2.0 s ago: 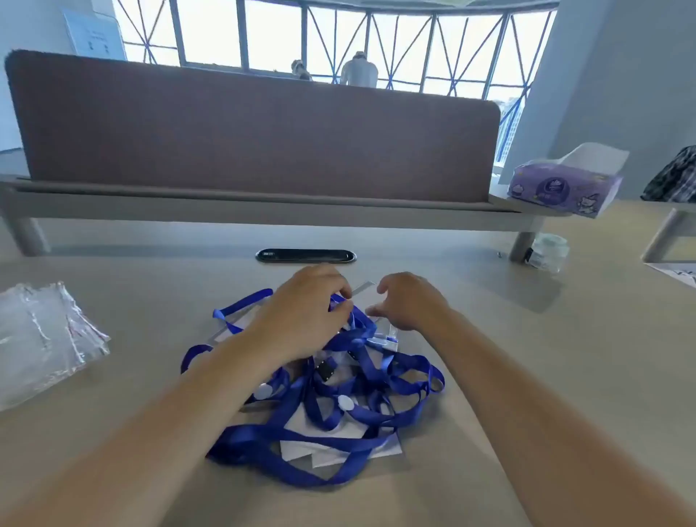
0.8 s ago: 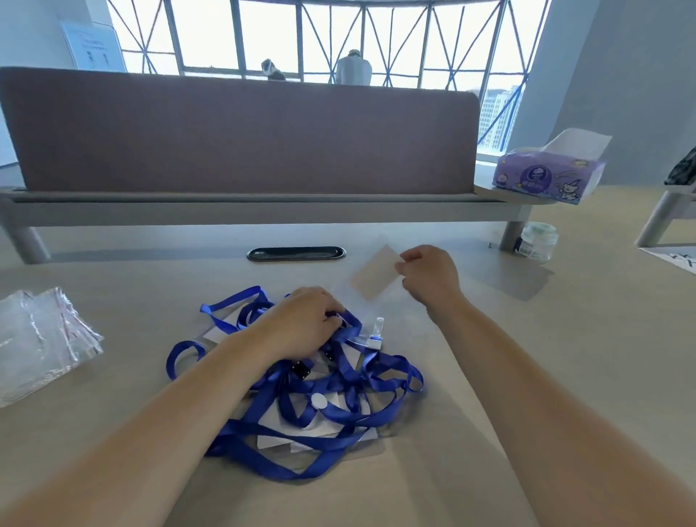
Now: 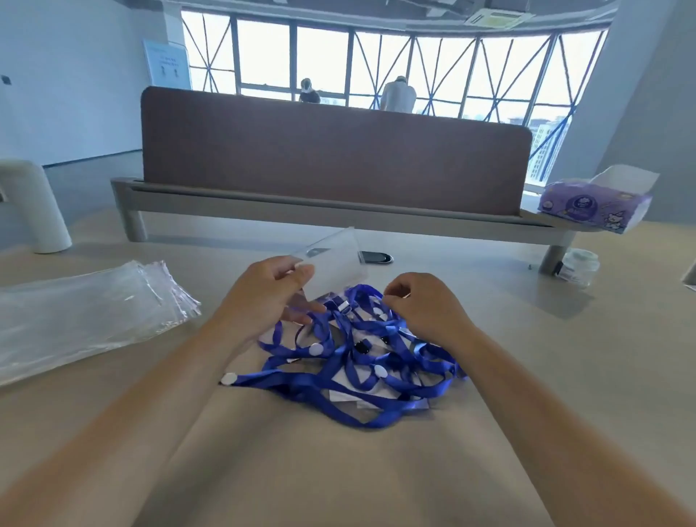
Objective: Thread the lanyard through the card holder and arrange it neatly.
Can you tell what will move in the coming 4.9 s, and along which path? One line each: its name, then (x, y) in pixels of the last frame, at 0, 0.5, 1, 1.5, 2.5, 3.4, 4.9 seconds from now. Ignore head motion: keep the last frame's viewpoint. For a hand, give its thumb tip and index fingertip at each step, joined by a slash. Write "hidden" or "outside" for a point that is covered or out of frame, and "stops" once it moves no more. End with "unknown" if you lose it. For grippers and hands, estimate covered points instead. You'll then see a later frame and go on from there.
clear card holder with white card: (331, 264) (283, 262) (271, 250) (301, 293) (312, 311) (229, 246) (249, 233)
blue lanyard: (346, 315) (286, 329) (267, 294) (290, 305) (272, 308) (209, 276) (215, 251)
left hand: (313, 268)/(319, 279) (267, 270)/(275, 269) (250, 251)/(258, 255) (271, 274)/(281, 279) (280, 279)/(287, 285) (198, 230)/(201, 241) (209, 230)/(218, 227)
right hand: (386, 295)/(385, 299) (305, 348)/(302, 338) (288, 268)/(293, 274) (289, 256)/(292, 258) (292, 246)/(292, 244) (247, 311)/(259, 329) (264, 274)/(254, 259)

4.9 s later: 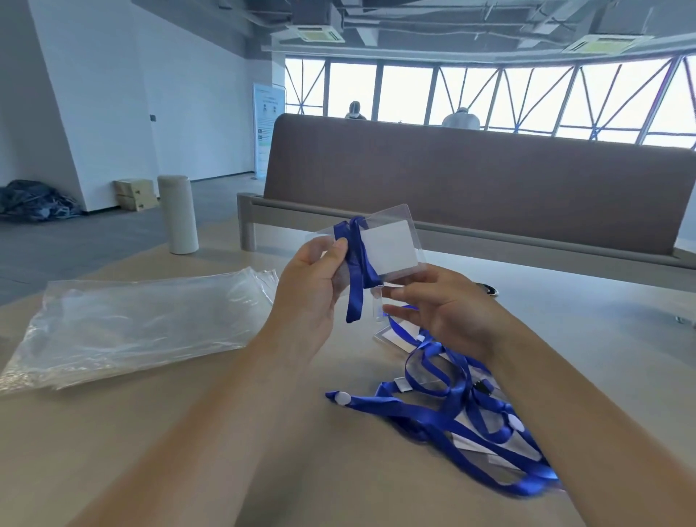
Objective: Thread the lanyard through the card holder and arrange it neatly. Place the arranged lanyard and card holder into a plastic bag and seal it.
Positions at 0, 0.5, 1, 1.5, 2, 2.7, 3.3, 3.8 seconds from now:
clear card holder with white card: (381, 249) (376, 240) (382, 236) (377, 248) (323, 277) (332, 289) (375, 244) (358, 251)
blue lanyard: (356, 264) (358, 263) (372, 262) (365, 270) (318, 294) (330, 309) (372, 266) (356, 274)
clear zip bag with red seal line: (150, 323) (150, 323) (150, 323) (150, 323) (150, 323) (162, 324) (232, 312) (242, 313)
left hand: (343, 243)/(353, 240) (341, 237)/(351, 233) (350, 247)/(337, 233) (307, 273)/(314, 269) (267, 320)/(268, 313) (264, 339)/(263, 339) (319, 303)/(325, 299) (320, 297)/(318, 304)
right hand: (391, 293)/(379, 276) (358, 273)/(366, 272) (381, 267)/(382, 269) (393, 273)/(387, 266) (339, 291)/(334, 287) (347, 303)/(344, 301) (391, 255)/(389, 256) (379, 264)/(373, 258)

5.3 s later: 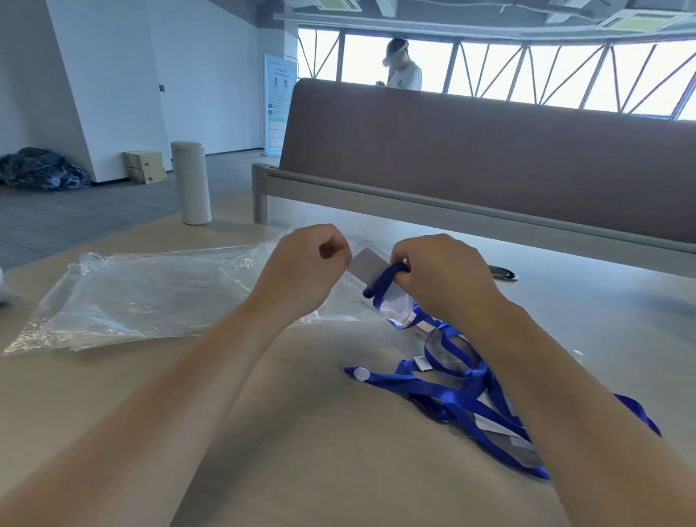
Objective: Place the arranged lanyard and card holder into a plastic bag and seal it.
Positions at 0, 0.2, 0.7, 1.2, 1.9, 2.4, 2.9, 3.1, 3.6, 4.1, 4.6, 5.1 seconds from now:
clear card holder with white card: (373, 273) (369, 274) (365, 281) (366, 283) (352, 290) (357, 298) (349, 282) (344, 259) (356, 273) (354, 286) (360, 291) (359, 290)
blue lanyard: (385, 285) (380, 285) (374, 286) (376, 288) (340, 288) (341, 300) (350, 285) (338, 248) (350, 266) (351, 284) stops
clear zip bag with red seal line: (299, 280) (299, 278) (298, 281) (306, 282) (320, 280) (333, 287) (344, 257) (357, 235) (362, 252) (352, 271) stops
left hand: (342, 246)/(350, 255) (338, 244)/(346, 252) (346, 238)/(350, 244) (352, 240)/(356, 246) (329, 234)/(332, 243) (331, 315)/(305, 310) (303, 246)/(285, 239) (295, 192)/(300, 190) (341, 243)/(325, 226) (325, 241)/(322, 254) (323, 241)/(324, 248) (329, 241)/(325, 247)
right hand: (402, 267)/(389, 265) (393, 272)/(389, 264) (387, 266)/(376, 267) (383, 267)/(381, 262) (382, 266)/(379, 247) (392, 266)/(383, 269) (422, 233)/(393, 233) (433, 208)/(407, 207) (414, 230)/(411, 233) (379, 263)/(373, 237) (388, 259)/(395, 261) (372, 251)/(370, 253)

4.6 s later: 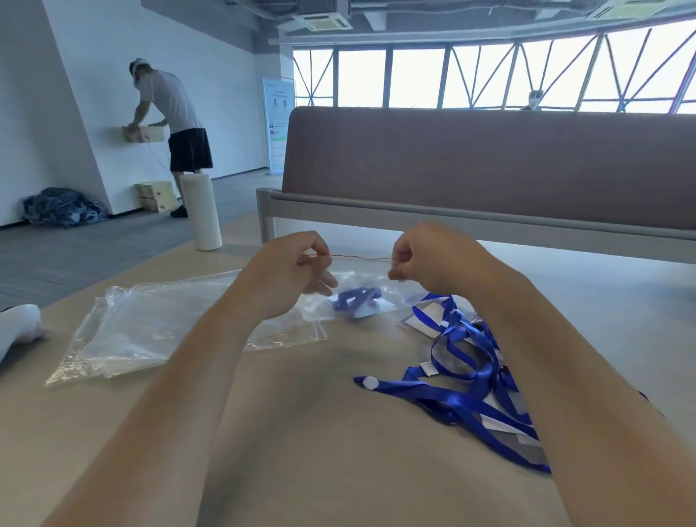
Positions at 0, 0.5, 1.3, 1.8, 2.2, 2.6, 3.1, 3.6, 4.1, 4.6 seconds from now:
clear card holder with white card: (363, 304) (361, 303) (365, 304) (364, 304) (364, 303) (363, 305) (356, 308) (347, 307) (363, 313) (366, 318)
left hand: (324, 260)/(326, 267) (330, 260)/(327, 265) (336, 260)/(338, 264) (339, 264)/(339, 269) (323, 256)/(323, 262) (341, 264)/(337, 274) (355, 272)/(351, 269) (332, 263)/(333, 270) (310, 274)/(300, 277) (286, 261)/(291, 263)
right hand: (387, 271)/(394, 273) (371, 266)/(370, 267) (358, 261)/(353, 262) (348, 262)/(345, 262) (368, 260)/(366, 267) (356, 268)/(355, 271) (370, 272)/(366, 276) (382, 265)/(382, 270) (410, 265)/(418, 273) (434, 251)/(426, 257)

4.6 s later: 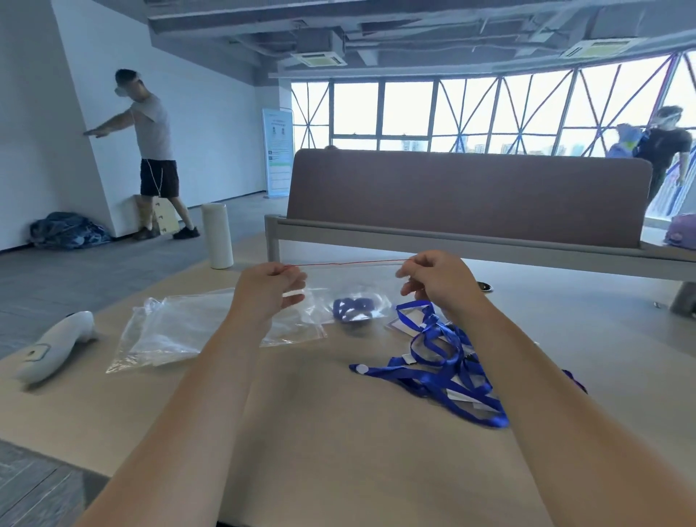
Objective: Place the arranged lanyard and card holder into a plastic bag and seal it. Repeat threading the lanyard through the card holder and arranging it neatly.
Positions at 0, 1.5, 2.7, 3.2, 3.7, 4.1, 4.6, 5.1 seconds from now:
clear card holder with white card: (356, 310) outside outside outside outside hidden hidden hidden
blue lanyard: (353, 310) outside (695, 502) outside stops
clear zip bag with red seal line: (350, 294) outside (669, 440) outside stops
clear card holder with white card: (409, 323) (409, 323) (409, 323) (409, 323) (409, 323) (409, 323) (409, 323) (403, 336)
blue lanyard: (420, 317) (420, 317) (420, 317) (420, 317) (420, 317) (420, 317) (408, 326) (419, 335)
left hand: (295, 273)/(299, 275) outside (619, 319)/(592, 304) (565, 297)/(569, 306) (424, 289)/(428, 298) (399, 301)/(403, 308) (391, 300)/(393, 306) (399, 317)/(395, 316)
right hand: (408, 264)/(402, 269) outside outside (592, 307)/(584, 311) (452, 306)/(450, 310) (416, 314)/(418, 312) (398, 331)/(414, 325) (430, 335)/(430, 333)

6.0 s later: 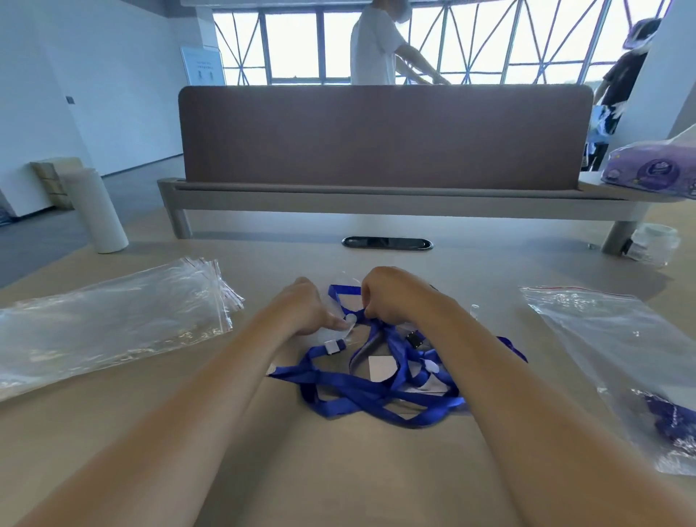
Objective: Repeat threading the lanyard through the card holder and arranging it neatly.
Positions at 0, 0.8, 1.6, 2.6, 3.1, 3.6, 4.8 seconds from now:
clear card holder with white card: (348, 315) (293, 267) (286, 267) (317, 309) (315, 316) (297, 268) (314, 296)
blue lanyard: (359, 310) (351, 314) (348, 300) (338, 303) (339, 300) (320, 248) (319, 282)
left hand: (354, 323)/(307, 301) (269, 275)/(272, 264) (257, 264)/(260, 251) (308, 272)/(296, 273) (305, 285)/(308, 287) (265, 252)/(265, 254) (281, 269)/(284, 274)
right hand: (368, 312)/(369, 304) (340, 290)/(338, 293) (328, 267)/(326, 273) (304, 270)/(300, 269) (305, 266)/(304, 266) (312, 252)/(306, 253) (312, 253)/(307, 247)

